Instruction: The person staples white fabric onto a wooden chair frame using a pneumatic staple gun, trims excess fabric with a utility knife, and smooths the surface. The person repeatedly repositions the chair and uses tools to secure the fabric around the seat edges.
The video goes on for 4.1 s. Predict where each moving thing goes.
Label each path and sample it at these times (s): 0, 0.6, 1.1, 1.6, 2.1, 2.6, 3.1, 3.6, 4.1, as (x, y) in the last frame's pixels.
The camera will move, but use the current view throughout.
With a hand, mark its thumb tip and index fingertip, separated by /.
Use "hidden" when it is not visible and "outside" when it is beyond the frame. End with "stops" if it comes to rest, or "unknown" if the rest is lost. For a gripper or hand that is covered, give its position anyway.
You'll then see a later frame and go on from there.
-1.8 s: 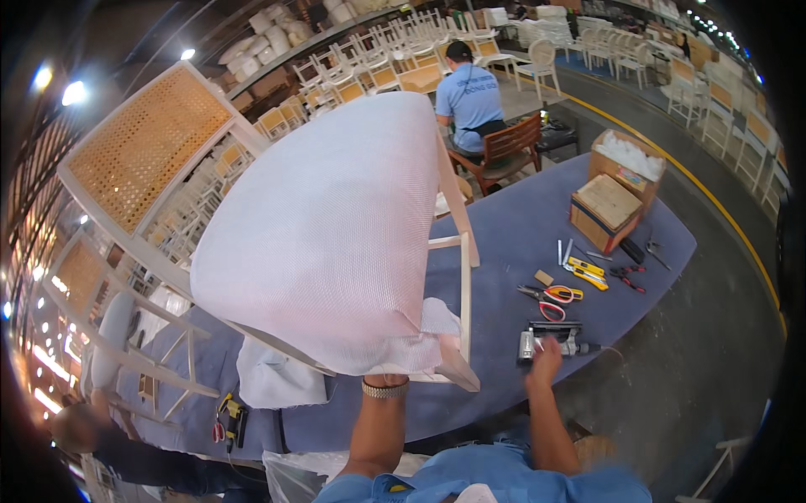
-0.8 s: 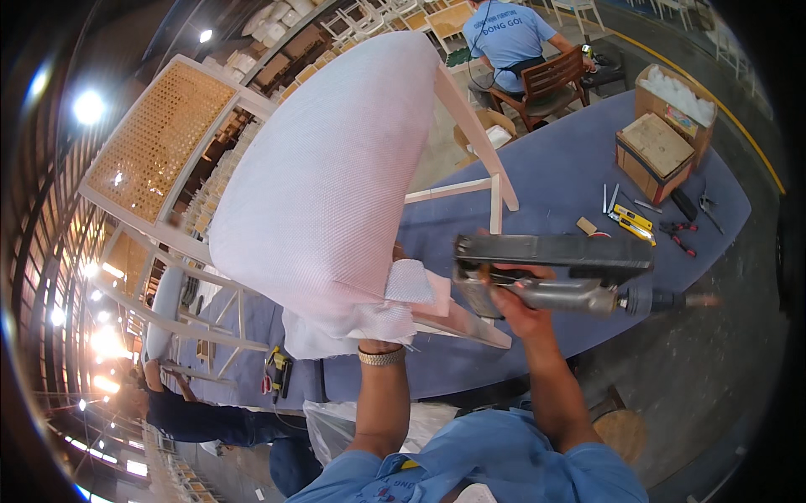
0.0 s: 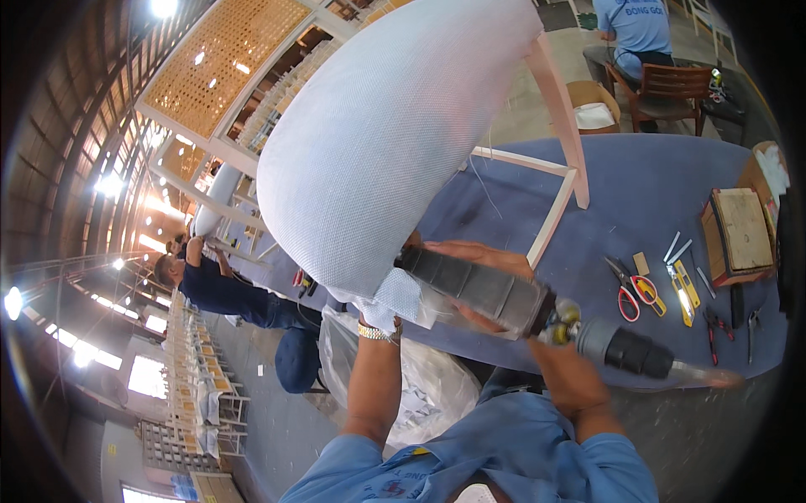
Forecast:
wooden chair with white fabric seat and cane back: (384, 145) (388, 153) (386, 162) (389, 176) (388, 174) (399, 147) (368, 190) (341, 196) (335, 194)
pneumatic staple gun: (491, 296) (490, 261) (493, 236) (615, 324) (598, 333) stops
yellow utility knife: (683, 299) (683, 299) (683, 299) (683, 299) (683, 299) (681, 305) (648, 222) (401, 276) (403, 268)
left hand: (375, 247)/(378, 221) (360, 243)/(369, 217) (358, 238)/(373, 211) (391, 252)/(418, 222) (398, 275)/(422, 253) (371, 317)/(389, 281) (381, 278)/(392, 248) (411, 264)/(394, 249) (415, 262)/(392, 249)
right hand: (456, 301)/(448, 269) (462, 301)/(440, 281) (455, 289)/(444, 266) (587, 317)/(596, 303) (576, 346)/(580, 345) (674, 293)/(684, 287) (635, 209)/(630, 195) (442, 242)/(433, 226) (442, 235)/(429, 220)

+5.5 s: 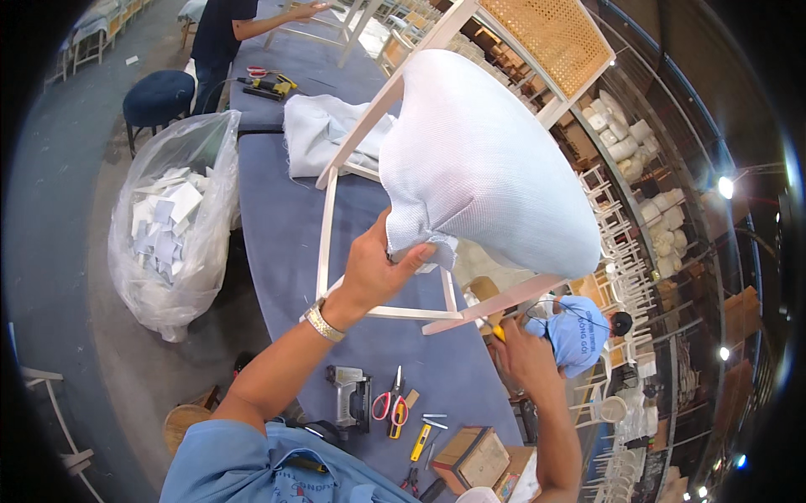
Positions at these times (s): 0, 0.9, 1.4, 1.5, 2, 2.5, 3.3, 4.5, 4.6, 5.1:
wooden chair with white fabric seat and cane back: (485, 163) (504, 175) (485, 167) (485, 167) (485, 167) (485, 167) (459, 189) (475, 216) (475, 213) (502, 213)
yellow utility knife: (496, 328) (449, 287) (466, 270) (461, 261) (460, 256) (467, 252) (388, 361) (427, 434) (417, 437) (404, 445)
white fabric scrap: (426, 251) (394, 255) (407, 252) (405, 254) (404, 255) (386, 243) (194, 188) hidden hidden hidden
left hand: (431, 249)/(410, 209) (400, 264)/(383, 211) (414, 243)/(408, 234) (414, 244)/(407, 237) (410, 243)/(405, 238) (404, 240)/(406, 227) (194, 188)/(182, 191) (352, 98)/(361, 101) (349, 99)/(360, 103) (406, 260)/(407, 235)
right hand: (497, 343)/(507, 337) (404, 269)/(415, 266) (451, 274)/(465, 252) (454, 272)/(468, 252) (471, 265)/(476, 258) (474, 268)/(481, 252) (424, 378)/(440, 342) (437, 419)/(440, 421) (423, 426)/(426, 430) (381, 405)/(395, 399)

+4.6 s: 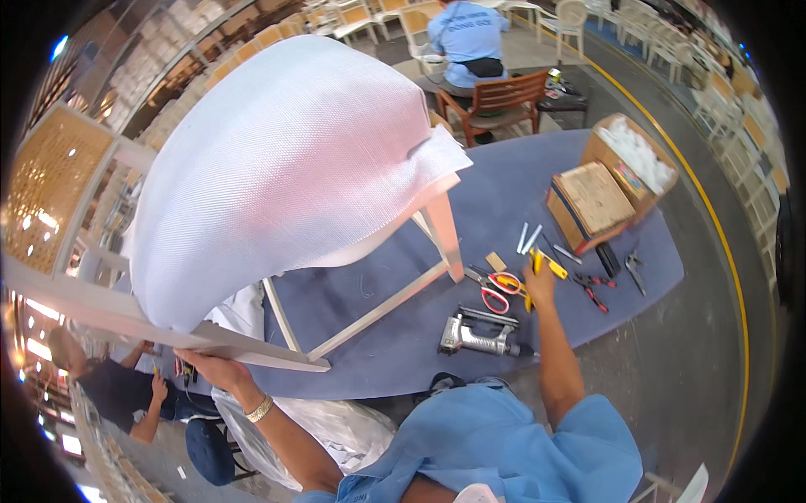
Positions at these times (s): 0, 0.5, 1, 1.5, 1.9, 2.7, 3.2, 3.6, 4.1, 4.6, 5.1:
wooden chair with white fabric seat and cane back: (280, 189) (265, 180) (263, 184) (266, 185) (267, 186) (270, 181) (266, 171) (267, 179) (266, 175) stops
pneumatic staple gun: (479, 333) (479, 333) (479, 333) (479, 333) (479, 333) (479, 333) (479, 333) (479, 333) (480, 326) (478, 328) (391, 254)
yellow utility knife: (534, 270) (538, 290) stops
red and white handled scissors: (495, 288) (485, 282) (505, 283) (481, 255) (464, 228) (460, 214) (513, 276) (527, 274) stops
left hand: (175, 353)/(178, 329) (308, 313)/(289, 298) (373, 190)/(349, 175) (396, 177)/(367, 166) (393, 181)/(374, 172) (391, 182)/(375, 173) (410, 187)/(389, 170) (389, 175)/(388, 162) (397, 165)/(391, 149) (399, 168)/(396, 142) (395, 175)/(394, 153)
right hand: (524, 259)/(530, 252) (492, 292)/(489, 276) (490, 310)/(482, 280) (454, 299)/(442, 242) (431, 272)/(423, 223) (420, 260)/(426, 226) (511, 291)/(521, 273) (505, 327)/(505, 327) (485, 331)/(475, 336) (480, 331)/(488, 319) (396, 221)/(405, 203)

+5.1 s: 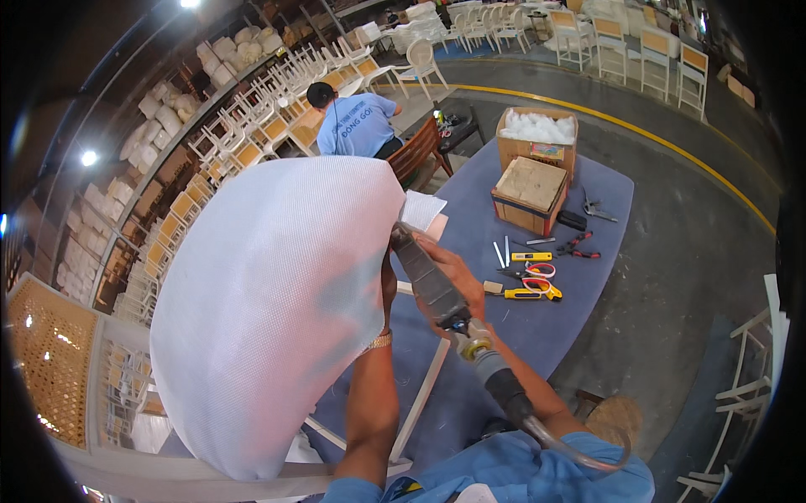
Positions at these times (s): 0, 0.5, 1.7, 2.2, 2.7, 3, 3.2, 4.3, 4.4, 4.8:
wooden chair with white fabric seat and cane back: (271, 308) (269, 305) (278, 314) (273, 324) (307, 314) (313, 316) (302, 320) (314, 313) (314, 313) (275, 310)
pneumatic staple gun: (441, 289) (433, 272) (553, 350) (532, 331) stops
yellow utility knife: (545, 289) (545, 289) (545, 289) (535, 288) (573, 267) (549, 175) (484, 164) (432, 187) (435, 183) (471, 141)
white fabric scrap: (423, 211) (423, 211) (423, 211) (423, 211) (423, 211) (436, 218) (428, 224) (431, 226) (431, 225) (435, 234)
left hand: (386, 255)/(375, 239) (386, 259)/(379, 245) (380, 235)/(369, 222) (389, 269)/(396, 253) (430, 247)/(439, 246) (420, 223)/(422, 224) (416, 231)/(414, 231) (424, 231)/(420, 233) (424, 230)/(421, 232) (426, 241)/(421, 239)
right hand: (415, 283)/(416, 262) (411, 278)/(413, 252) (535, 351)/(527, 354) (541, 299)/(541, 284) (580, 271)/(564, 262) (550, 189)/(529, 181) (494, 176)/(473, 173) (445, 185)/(436, 163) (447, 182)/(440, 159) (482, 138)/(471, 125)

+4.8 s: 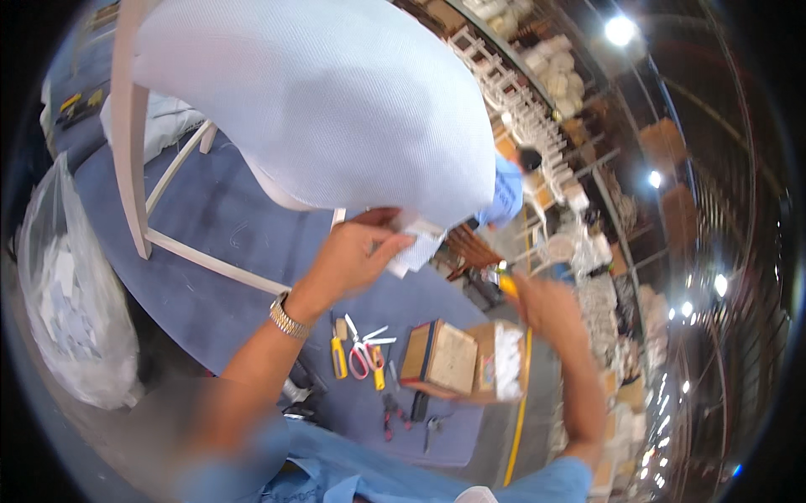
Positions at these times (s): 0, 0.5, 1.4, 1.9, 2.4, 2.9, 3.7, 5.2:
wooden chair with white fabric seat and cane back: (315, 119) (315, 119) (315, 119) (315, 119) (315, 119) (315, 119) (315, 119) (302, 82)
yellow utility knife: (508, 284) (404, 370) (378, 392) (376, 404) stops
red and white handled scissors: (361, 353) (361, 353) (361, 353) (387, 337) (491, 294) (482, 276) (379, 383) (386, 376)
white fabric scrap: (414, 250) (358, 306) (292, 346) (432, 295) (440, 283) (447, 287) (212, 404) hidden
left hand: (406, 242)/(405, 238) (343, 306)/(339, 304) (269, 331)/(283, 324) (403, 227)/(430, 244) (402, 220)/(417, 238) (409, 228)/(415, 243) (203, 389)/(203, 393) outside
right hand: (509, 297)/(520, 285) (396, 374)/(398, 374) (370, 377)/(382, 365) (377, 345)/(382, 332) (485, 331)/(435, 296) (472, 292)/(431, 283) (369, 382)/(377, 373) (463, 231)/(451, 215)

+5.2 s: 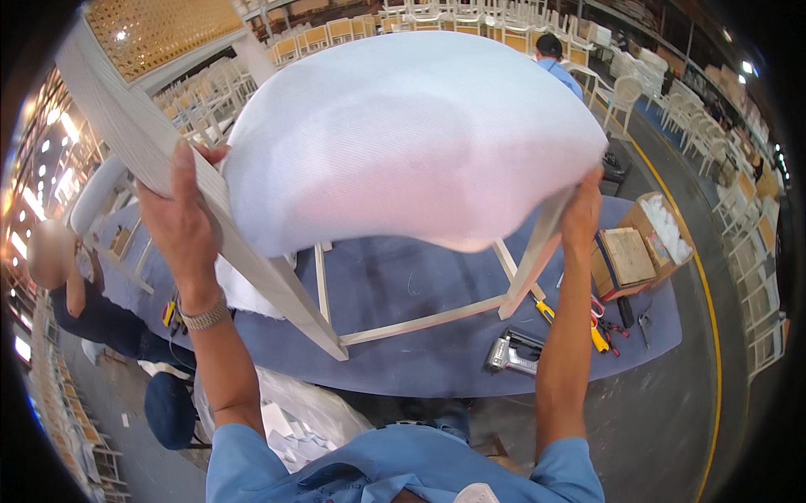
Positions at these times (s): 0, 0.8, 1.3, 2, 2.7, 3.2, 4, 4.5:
wooden chair with white fabric seat and cane back: (403, 157) (367, 86) (375, 78) (373, 59) (370, 65) (361, 67) (374, 94) (371, 124)
pneumatic staple gun: (514, 353) (514, 353) (514, 353) (514, 353) (516, 353) (526, 349) (529, 327) (529, 327)
left hand: (181, 145)/(191, 146) (538, 60)/(502, 10) (296, 34)/(277, 28) (400, 53)/(366, 9) (251, 73)/(222, 81) (232, 78)/(213, 76) (224, 88)/(201, 107) (186, 171)/(185, 167)
right hand: (588, 167)/(567, 157) (528, 70)/(512, 74) (529, 58)/(526, 55) (519, 47)/(515, 44) (529, 364)/(530, 352) (515, 372)/(521, 350) (497, 194)/(503, 190) (512, 202)/(517, 180)

